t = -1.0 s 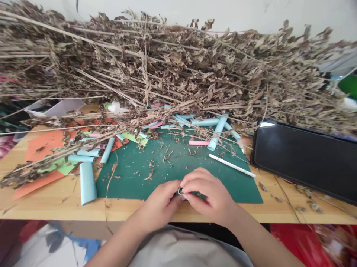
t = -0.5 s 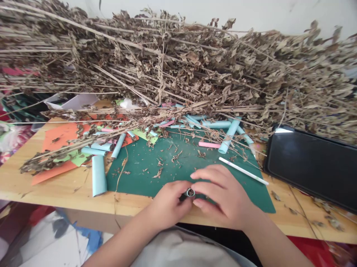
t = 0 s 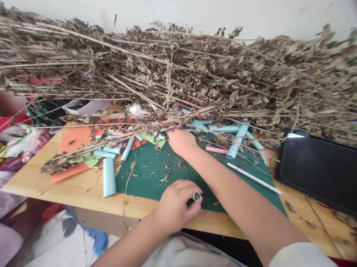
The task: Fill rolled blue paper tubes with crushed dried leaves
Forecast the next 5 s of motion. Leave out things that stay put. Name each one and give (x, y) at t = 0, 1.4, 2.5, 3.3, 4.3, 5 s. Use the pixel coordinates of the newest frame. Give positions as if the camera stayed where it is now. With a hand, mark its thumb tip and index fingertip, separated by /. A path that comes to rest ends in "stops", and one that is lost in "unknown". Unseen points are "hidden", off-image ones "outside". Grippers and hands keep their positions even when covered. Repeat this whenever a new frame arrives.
rolled blue paper tube: (196, 197) (206, 170) (221, 201) (214, 195) (216, 201) (213, 196)
pinch of dried leaves: hidden (224, 173) (240, 182) (227, 196) (232, 206) (227, 201)
left hand: (199, 197)/(204, 195) (224, 174)/(216, 183) (229, 198)/(242, 183) (217, 195)/(219, 203) (216, 199)/(219, 206) (211, 195)/(214, 202)
right hand: (169, 139)/(168, 136) (225, 180)/(223, 175) (241, 183)/(239, 180) (237, 205)/(228, 206) (238, 207)/(232, 206) (235, 205)/(227, 204)

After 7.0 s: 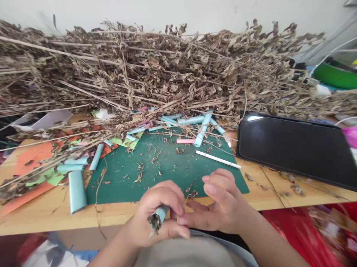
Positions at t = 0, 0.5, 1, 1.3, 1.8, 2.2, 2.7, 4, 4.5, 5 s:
rolled blue paper tube: (160, 215) (163, 211) (165, 208) (166, 207) (167, 207) (167, 208) (169, 210) (172, 185) (180, 180) (182, 181)
thin white stick: (219, 159) (219, 159) (219, 159) (219, 159) (219, 159) (219, 159) (219, 159) (219, 159) (216, 159) (255, 141)
pinch of dried leaves: (155, 222) (159, 218) (160, 213) (163, 212) (164, 211) (166, 211) (169, 213) (173, 183) (180, 179) (184, 178)
left hand: (191, 241)/(180, 216) (191, 238)/(180, 215) (193, 230)/(183, 212) (194, 228)/(183, 211) (192, 230)/(182, 213) (193, 230)/(182, 213) (194, 232)/(182, 216) (177, 191)/(184, 183) (182, 182)/(187, 176) (185, 183)/(189, 176)
right hand: (191, 198)/(181, 218) (187, 203)/(181, 213) (186, 210)/(182, 215) (188, 206)/(183, 212) (185, 209)/(181, 212) (185, 209)/(181, 214) (187, 207)/(180, 214) (210, 178)/(203, 168) (207, 164)/(205, 155) (249, 140)/(241, 142)

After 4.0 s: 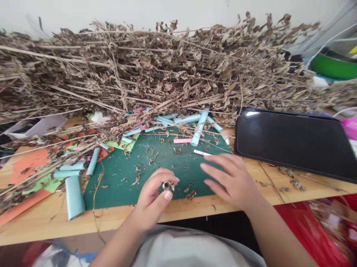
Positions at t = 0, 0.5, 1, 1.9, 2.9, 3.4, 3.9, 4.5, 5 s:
rolled blue paper tube: (168, 188) (177, 182) (179, 182) (183, 183) (183, 184) (184, 184) (182, 188) (180, 192) (185, 190)
thin white stick: (212, 157) (214, 158) (251, 140) hidden hidden hidden hidden (203, 183) hidden
pinch of dried leaves: (168, 185) (177, 180) (181, 179) hidden hidden hidden hidden hidden hidden
left hand: (173, 194)/(180, 185) (179, 184)/(184, 177) (182, 184)/(186, 177) (187, 186)/(193, 182) (187, 188)/(194, 187) (187, 187)/(194, 186) (189, 191)/(193, 189) (198, 189)/(190, 199) (195, 192)/(193, 201)
right hand: (208, 178)/(200, 168) (204, 163)/(203, 154) (242, 139)/(235, 141) (229, 172)/(199, 175) (203, 176)/(176, 190) (208, 170)/(183, 183) (201, 170)/(180, 184) (243, 139)/(225, 154) (263, 160)/(248, 180)

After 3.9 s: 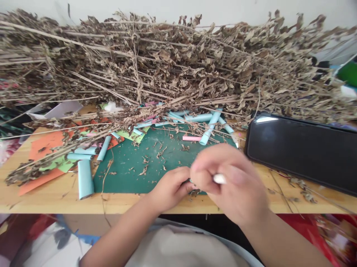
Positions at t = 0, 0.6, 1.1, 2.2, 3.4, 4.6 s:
rolled blue paper tube: (189, 183) (187, 187) (192, 186) (193, 168) (197, 170) (190, 165)
thin white stick: (213, 179) (229, 171) (242, 180) (315, 165) (220, 181) hidden
left hand: (197, 186)/(201, 185) (206, 185)/(196, 195) (202, 188)/(199, 197) (192, 146)/(189, 147) (203, 175)/(201, 162) (185, 145)/(187, 155)
right hand: (225, 161)/(204, 172) (272, 136)/(254, 147) (294, 157)/(279, 174) unknown

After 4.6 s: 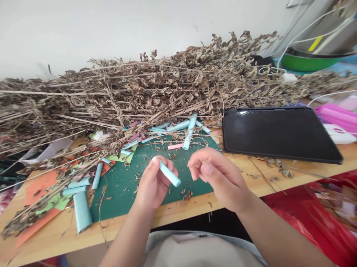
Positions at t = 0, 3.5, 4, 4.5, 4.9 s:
rolled blue paper tube: (168, 173) (172, 171) (166, 166) (159, 160) (167, 164)
left hand: (160, 157)/(165, 165) (174, 175)/(179, 169) unknown
right hand: (201, 165)/(191, 172) (160, 154)/(152, 159) (157, 158)/(150, 165) unknown

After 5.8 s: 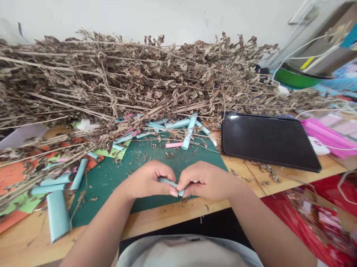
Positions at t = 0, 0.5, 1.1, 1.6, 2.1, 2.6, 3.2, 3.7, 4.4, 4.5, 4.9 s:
rolled blue paper tube: (171, 185) (169, 166) (174, 166) (176, 168) (175, 169) (174, 169) (175, 169) (175, 165) (167, 168) (168, 168) (170, 165)
thin white stick: hidden hidden (216, 182) hidden hidden hidden hidden (210, 166) stops
small clump of dried leaf crumbs: (185, 198) (185, 198) (183, 197) (184, 182) (171, 164) (171, 167) (175, 167) (175, 160) hidden hidden hidden
left hand: (179, 195)/(174, 192) (166, 168)/(167, 159) (180, 174)/(175, 170) (179, 175)/(176, 170) (178, 177)/(178, 168) (179, 175)/(177, 171) (178, 176)/(176, 171) (177, 171)/(177, 156) (170, 163)/(166, 164) (170, 164)/(167, 166) (175, 167)/(172, 161)
right hand: (181, 195)/(176, 196) (184, 181)/(178, 183) (188, 200)/(185, 194) (185, 179)/(184, 185) (174, 163)/(172, 165) (177, 169)/(173, 170) (183, 172)/(177, 169) (188, 175)/(183, 163) (189, 149)/(190, 148) (192, 149)/(192, 148) (189, 147)/(187, 145)

